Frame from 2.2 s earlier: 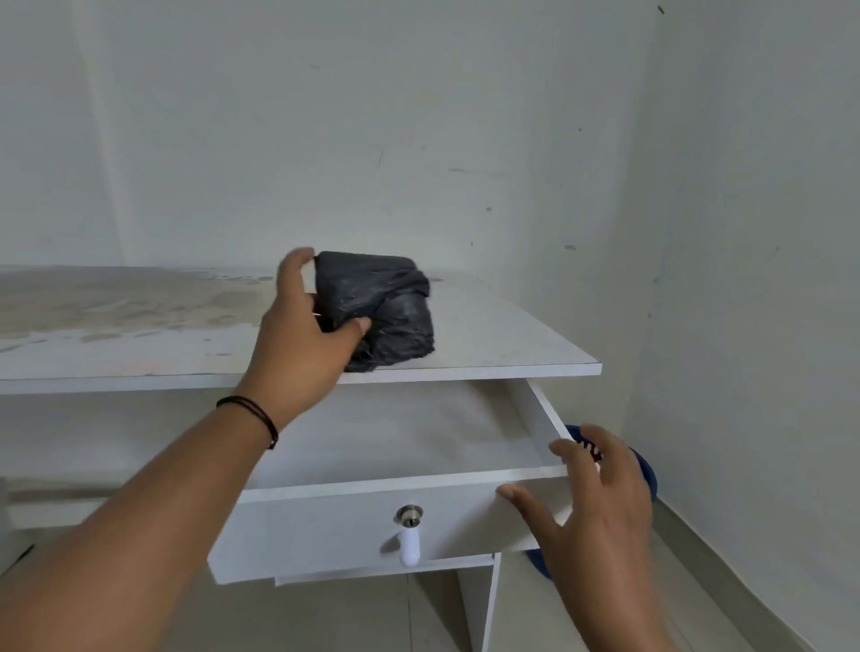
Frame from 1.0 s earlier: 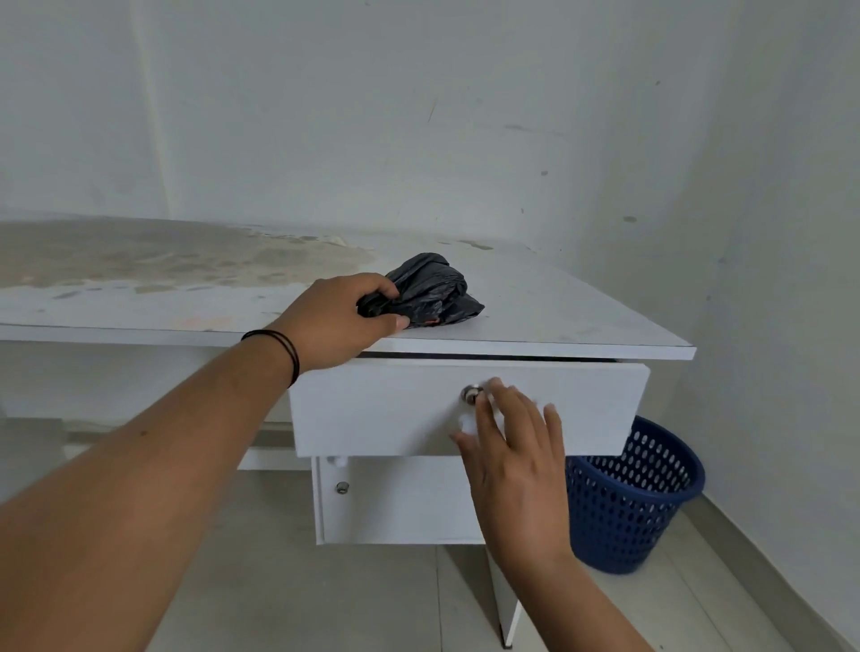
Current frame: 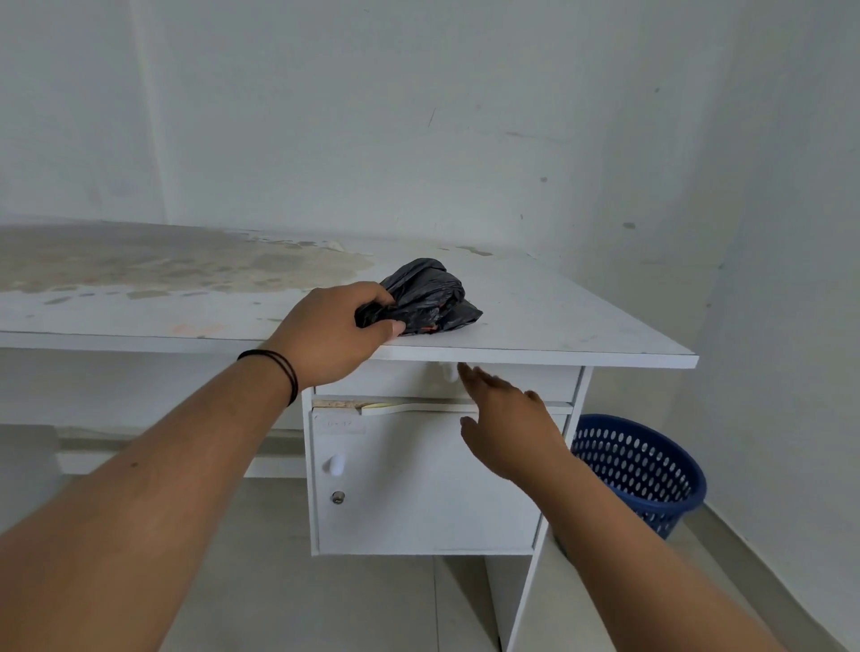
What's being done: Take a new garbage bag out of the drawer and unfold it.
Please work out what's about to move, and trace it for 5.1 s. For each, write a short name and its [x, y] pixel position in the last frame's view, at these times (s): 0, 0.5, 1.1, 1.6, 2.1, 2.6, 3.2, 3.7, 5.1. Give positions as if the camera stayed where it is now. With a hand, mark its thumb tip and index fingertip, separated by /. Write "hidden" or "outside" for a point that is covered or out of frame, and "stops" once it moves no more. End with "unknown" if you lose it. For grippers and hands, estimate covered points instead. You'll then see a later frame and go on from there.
black garbage bag: [423, 297] [510, 340] [827, 331] outside hidden outside outside outside [764, 295]
left hand: [400, 317]/[398, 307] [474, 371]/[478, 343] [795, 320]/[707, 270] outside unknown
right hand: [468, 412]/[461, 357] [550, 354]/[510, 359] [858, 363]/[842, 342] outside unknown

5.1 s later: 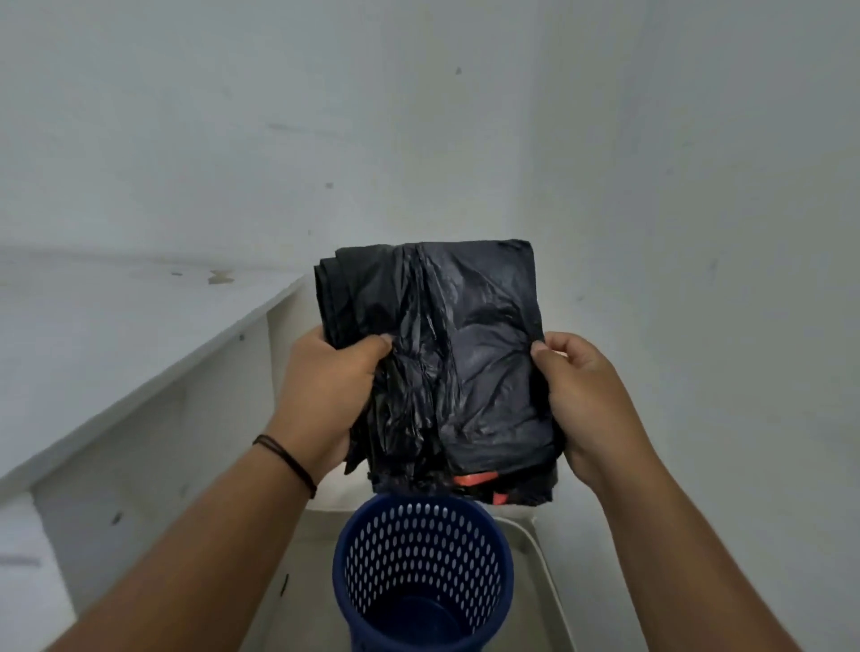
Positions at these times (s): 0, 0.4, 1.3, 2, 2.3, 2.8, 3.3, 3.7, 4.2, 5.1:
black garbage bag: [441, 366] [434, 328] [447, 316] [476, 386] [496, 408] [467, 423] [439, 425] [446, 418] [442, 454] [433, 453]
left hand: [391, 332]/[394, 321] [411, 295]/[413, 285] [409, 298]/[413, 286] [444, 350]/[460, 353] [507, 428]/[489, 375] [485, 433]/[472, 390] [371, 376]/[373, 361] [363, 362]/[373, 351] [427, 390]/[433, 378] [391, 377]/[398, 367]
right hand: [535, 339]/[517, 345] [481, 312]/[475, 310] [497, 314]/[495, 304] [456, 453]/[473, 392] [518, 400]/[505, 408] [485, 400]/[453, 394] [516, 394]/[514, 381] [526, 397]/[523, 383] [479, 382]/[434, 387] [492, 398]/[482, 398]

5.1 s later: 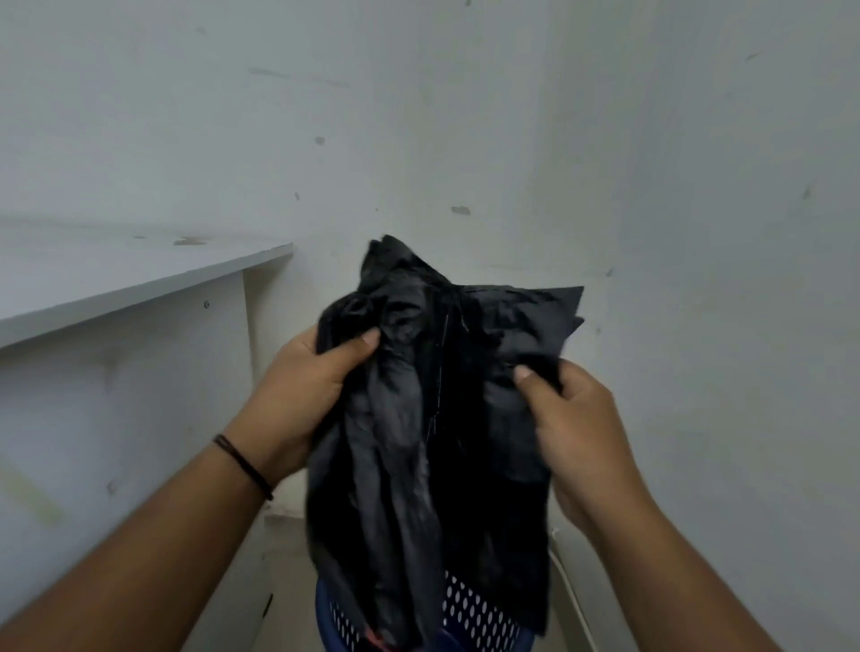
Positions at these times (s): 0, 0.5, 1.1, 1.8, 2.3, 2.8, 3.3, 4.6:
black garbage bag: [437, 437] [449, 399] [502, 445] [420, 442] [438, 450] [452, 441] [413, 442] [456, 505]
left hand: [381, 333]/[390, 322] [387, 302]/[423, 295] [510, 386]/[473, 337] [439, 344]/[433, 349] [411, 348]/[407, 356] [267, 318]/[257, 321] [320, 275]/[334, 266] [358, 404]/[369, 366]
right hand: [515, 365]/[501, 365] [495, 392]/[583, 276] [488, 342]/[494, 312] [449, 349]/[418, 356] [478, 363]/[469, 358] [650, 373]/[636, 361] [485, 379]/[590, 259] [634, 387]/[619, 367]

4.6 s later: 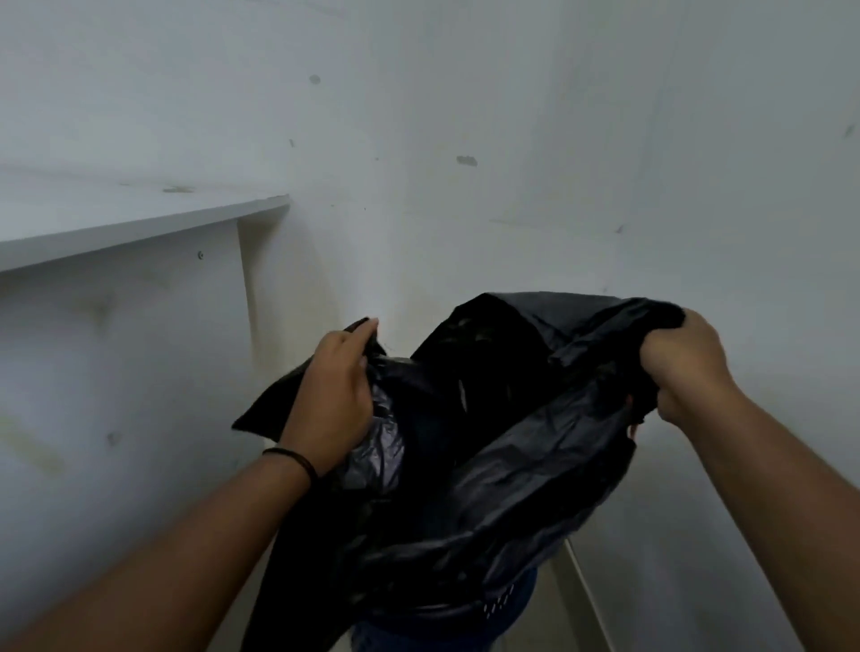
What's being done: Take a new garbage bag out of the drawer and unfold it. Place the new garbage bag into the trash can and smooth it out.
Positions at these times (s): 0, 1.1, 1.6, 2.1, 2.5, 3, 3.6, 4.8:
black garbage bag: [464, 457] [489, 530] [484, 527] [492, 517] [493, 498] [459, 484] [457, 510] [436, 479]
left hand: [363, 357]/[374, 318] [447, 628]/[441, 605] [393, 533]/[405, 476] [412, 480]/[400, 425] [411, 469]/[420, 470] [437, 558]/[431, 531] [433, 412]/[426, 417] [281, 435]/[283, 443]
right hand: [647, 340]/[631, 321] [509, 388]/[496, 374] [501, 416]/[485, 405] [492, 416]/[475, 415] [512, 379]/[494, 378] [468, 396]/[442, 397] [453, 467]/[447, 480] [592, 460]/[618, 468]

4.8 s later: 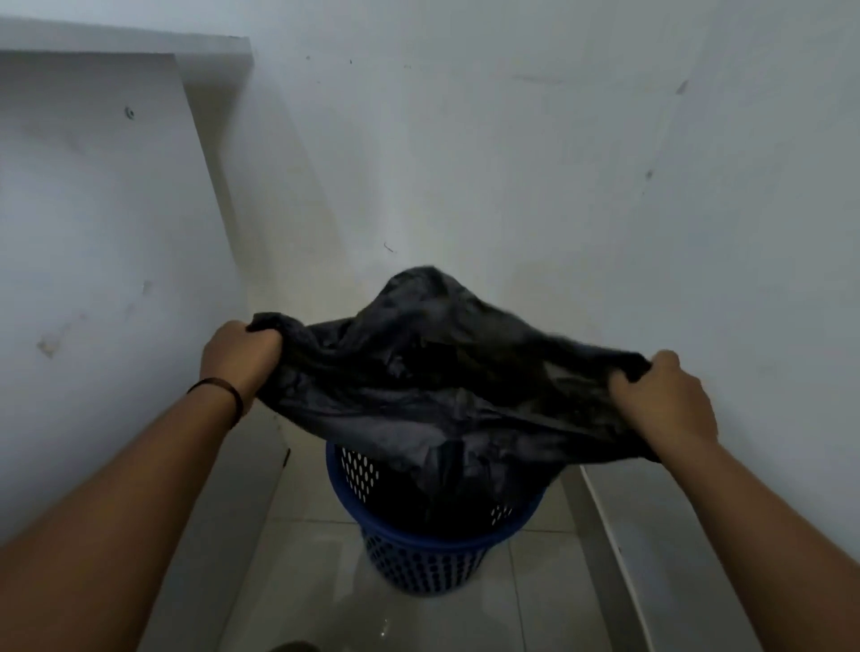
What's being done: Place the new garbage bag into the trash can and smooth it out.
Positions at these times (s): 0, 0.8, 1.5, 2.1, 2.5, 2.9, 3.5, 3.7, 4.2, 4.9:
black garbage bag: [443, 390] [484, 453] [464, 424] [441, 457] [442, 462] [437, 445] [440, 440] [432, 428] [438, 451] [441, 472]
left hand: [267, 344]/[271, 352] [391, 403]/[435, 364] [310, 346]/[331, 335] [295, 357]/[306, 366] [336, 370]/[321, 384] [341, 364]/[332, 386] [350, 365]/[353, 353] [376, 422]/[407, 403] [352, 518]/[351, 522] [317, 475]/[330, 468]
right hand: [620, 370]/[648, 378] [538, 362]/[536, 370] [577, 349]/[587, 345] [533, 338]/[550, 369] [511, 365]/[524, 389] [496, 354]/[516, 377] [489, 338]/[508, 339] [458, 382]/[460, 393] [506, 522]/[512, 527] [573, 483]/[563, 478]

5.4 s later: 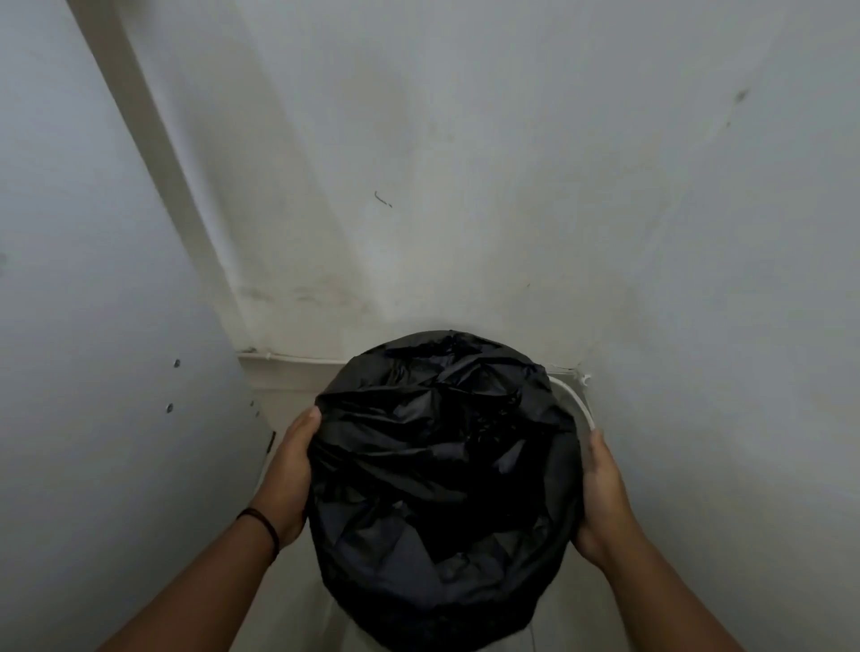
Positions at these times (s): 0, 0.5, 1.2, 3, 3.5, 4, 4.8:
black garbage bag: [446, 484] [444, 476] [443, 465] [448, 486] [443, 478] [437, 467] [440, 470]
left hand: [319, 408]/[352, 401] [449, 506]/[446, 456] [415, 514]/[418, 471] [407, 542]/[398, 533] [413, 535]/[420, 500] [409, 510]/[415, 484] [443, 549]/[416, 531]
right hand: [593, 427]/[534, 426] [455, 486]/[458, 443] [461, 496]/[456, 448] [473, 506]/[460, 485] [455, 514]/[452, 503] [465, 497]/[464, 483] [472, 534]/[472, 490]

